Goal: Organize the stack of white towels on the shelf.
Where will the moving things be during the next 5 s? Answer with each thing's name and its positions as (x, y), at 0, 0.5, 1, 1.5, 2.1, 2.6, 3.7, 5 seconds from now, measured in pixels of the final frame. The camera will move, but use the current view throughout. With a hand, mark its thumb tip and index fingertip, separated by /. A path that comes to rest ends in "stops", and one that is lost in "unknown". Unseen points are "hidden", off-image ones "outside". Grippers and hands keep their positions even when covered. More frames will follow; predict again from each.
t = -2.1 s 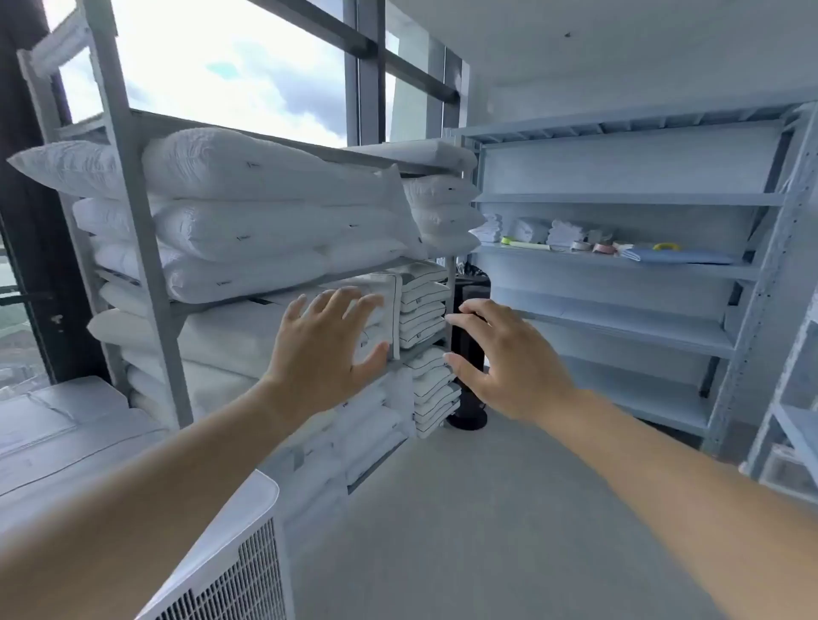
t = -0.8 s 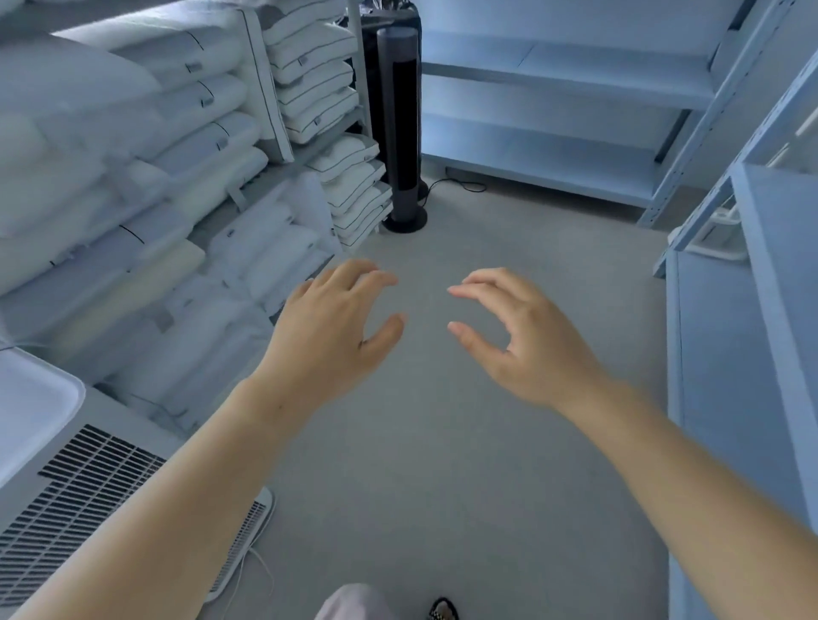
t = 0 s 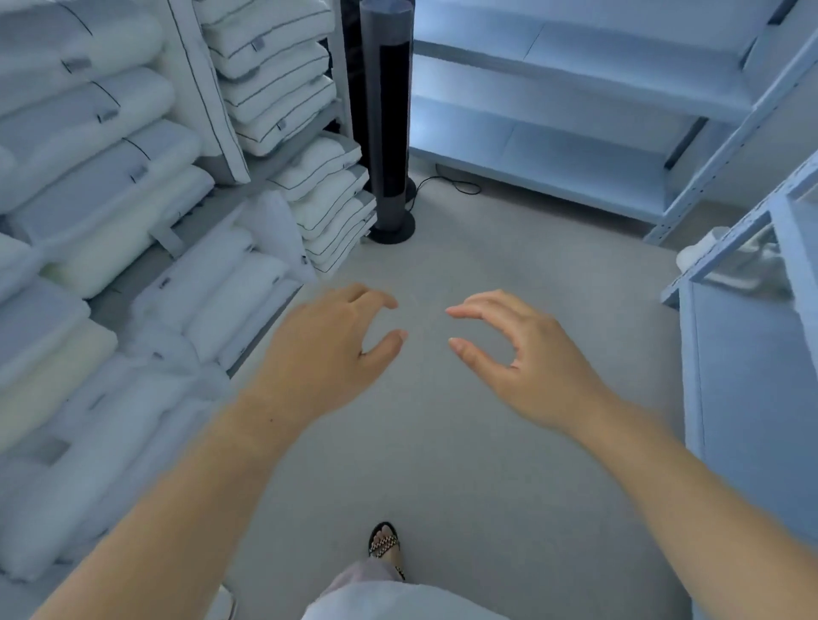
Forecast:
left hand: (402, 326)/(397, 299) (503, 198)/(495, 190) (611, 121)/(607, 119) (577, 63)/(577, 61) (534, 2)/(533, 1) outside outside outside
right hand: (451, 340)/(444, 317) (534, 205)/(525, 200) (640, 111)/(627, 115) (598, 57)/(588, 67) outside/(543, 2) outside outside outside

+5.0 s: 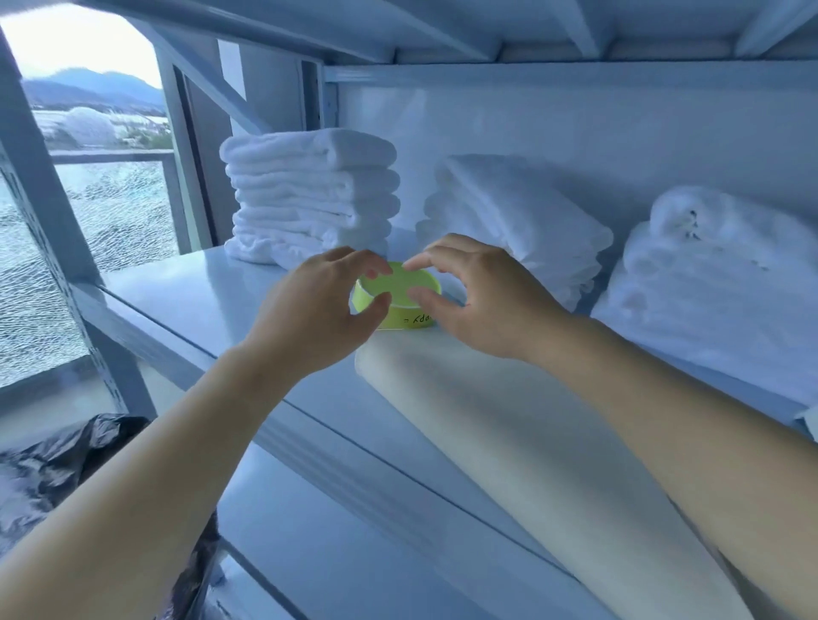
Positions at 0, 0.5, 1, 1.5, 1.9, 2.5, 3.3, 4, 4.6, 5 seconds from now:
left hand: (386, 293)/(391, 269) (312, 273)/(316, 257) (271, 272)/(276, 256) (271, 259)/(279, 234) (258, 271)/(271, 247) (245, 277)/(263, 260) (254, 281)/(270, 258) (292, 268)/(292, 254) (258, 269)/(268, 248) (266, 277)/(275, 263)
right hand: (407, 285)/(402, 269) (351, 263)/(349, 245) (311, 259)/(315, 249) (317, 270)/(307, 254) (324, 270)/(307, 245) (329, 271)/(311, 250) (322, 256)/(312, 248) (355, 244)/(350, 243) (290, 217)/(250, 158) (295, 224)/(272, 167)

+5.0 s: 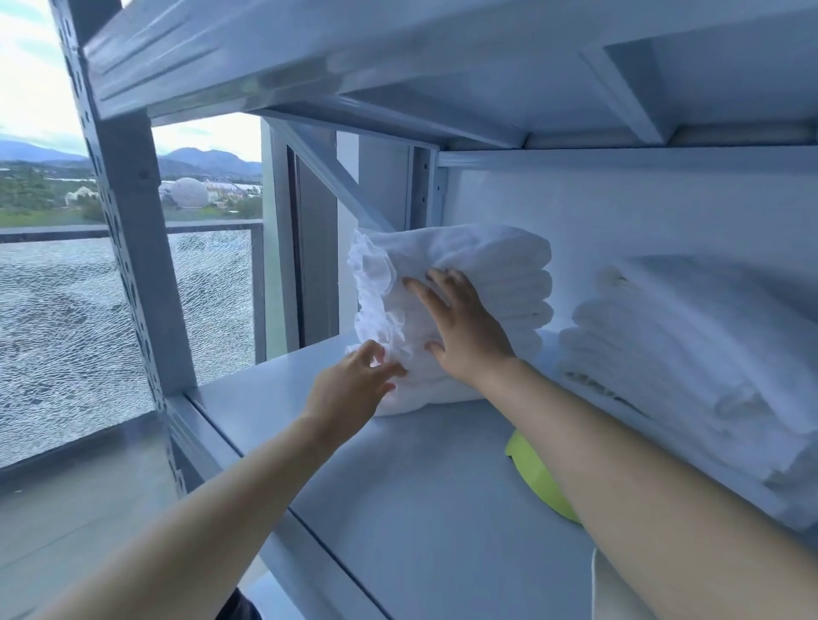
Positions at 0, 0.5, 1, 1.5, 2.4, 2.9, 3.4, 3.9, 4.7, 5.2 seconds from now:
loose stack of folded white towels: (700, 381) (700, 381) (700, 381) (700, 381) (709, 387) (720, 391) (727, 387) (712, 372) (797, 428) (801, 423)
folded white towel: (722, 332) (722, 332) (722, 332) (722, 332) (736, 326) (731, 326) (730, 326) (703, 318) (768, 355) (763, 346)
left hand: (384, 401)/(399, 386) (430, 418)/(437, 395) (456, 377)/(460, 326) (679, 383)/(689, 324) (786, 480)/(810, 357) (722, 449)/(760, 373) (739, 489)/(772, 369) (651, 434)/(706, 353) (686, 457)/(738, 364) (724, 360)/(722, 318)
right hand: (428, 340)/(410, 275) (482, 347)/(468, 288) (520, 358)/(514, 289) (743, 382)/(746, 308) (811, 453)/outside (800, 442)/(781, 368) (816, 478)/(799, 381) (774, 456)/(740, 374) (784, 492)/(800, 405) (785, 428)/(791, 373)

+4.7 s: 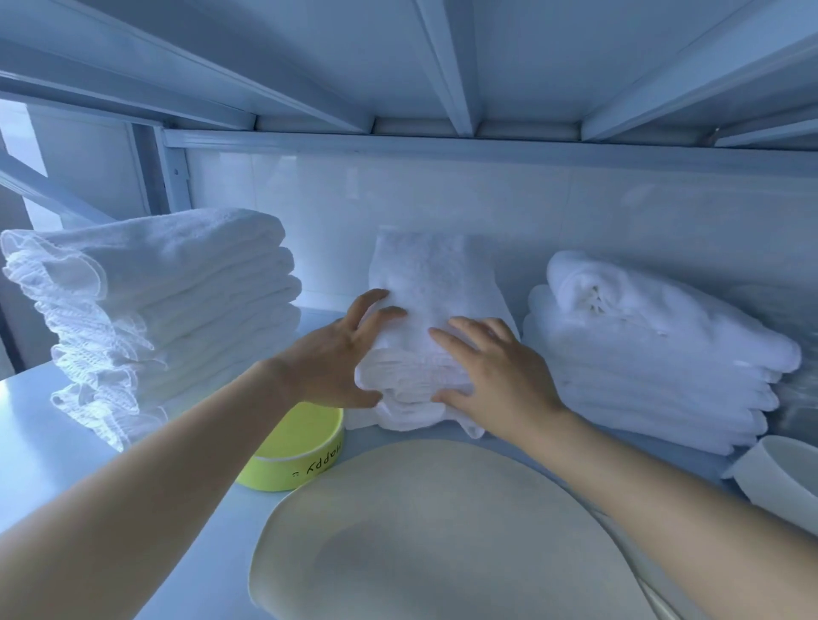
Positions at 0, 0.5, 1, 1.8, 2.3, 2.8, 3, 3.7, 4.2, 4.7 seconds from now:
loose stack of folded white towels: (432, 352) (415, 348) (409, 350) (404, 368) (404, 368) (404, 368) (404, 368) (404, 368) (404, 368) (414, 368)
folded white towel: (432, 300) (419, 294) (414, 293) (417, 295) (422, 284) (417, 291) (422, 278) (415, 291) (425, 256) (424, 314)
left hand: (380, 394)/(404, 312) (380, 311)/(389, 277) (355, 345)/(375, 303) (384, 319)/(410, 271) (379, 310)/(402, 244) (392, 337)/(397, 254) (399, 307)/(403, 244) (381, 344)/(398, 260) (402, 272)/(405, 225) (397, 401)/(405, 291)
right hand: (437, 400)/(437, 334) (422, 353)/(428, 312) (413, 360)/(400, 283) (432, 366)/(424, 280) (459, 313)/(442, 279) (453, 333)/(441, 279) (463, 298)/(450, 255) (440, 352)/(432, 274) (462, 292)/(452, 228) (452, 411)/(447, 299)

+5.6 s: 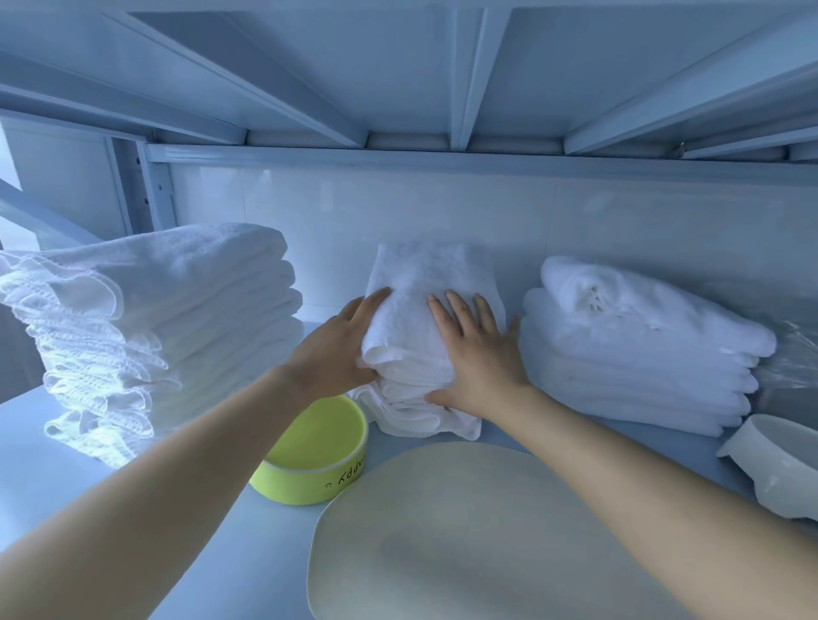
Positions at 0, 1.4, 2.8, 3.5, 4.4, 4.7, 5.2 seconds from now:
loose stack of folded white towels: (429, 364) (430, 357) (421, 353) (422, 336) stops
small stack of folded white towels: (642, 345) (642, 345) (642, 345) (642, 345) (652, 349) (647, 346) (624, 340)
left hand: (377, 371)/(390, 285) (375, 387)/(362, 363) (409, 373)/(400, 287) (520, 344)/(529, 295) (627, 390)/(675, 327) (600, 392)/(673, 330) (549, 355)/(587, 321)
right hand: (427, 393)/(436, 293) (442, 378)/(438, 307) (444, 377)/(456, 305) (589, 349)/(591, 290) (755, 378)/(733, 314) (750, 363)/(725, 323) (673, 356)/(661, 347)

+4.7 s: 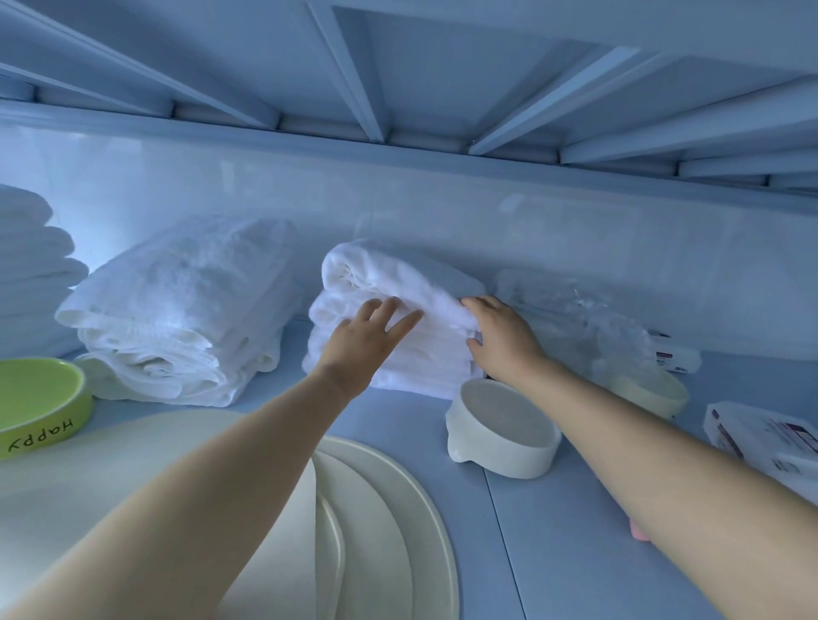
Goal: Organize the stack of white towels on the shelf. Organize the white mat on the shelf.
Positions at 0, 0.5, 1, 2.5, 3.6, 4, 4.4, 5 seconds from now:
small stack of folded white towels: (399, 320) (378, 315) (375, 316) (370, 313) stops
left hand: (357, 362)/(413, 305) (316, 328)/(354, 298) (426, 341)/(414, 292) (335, 324)/(357, 291) (401, 409)/(402, 370) (254, 409)/(262, 371) outside/(14, 401) (47, 464)/(88, 476)
right hand: (474, 334)/(463, 300) (400, 326)/(396, 319) (429, 361)/(430, 285) (399, 345)/(383, 306) (428, 428)/(418, 383) (287, 436)/(285, 394) (54, 451)/(52, 409) (139, 472)/(172, 433)

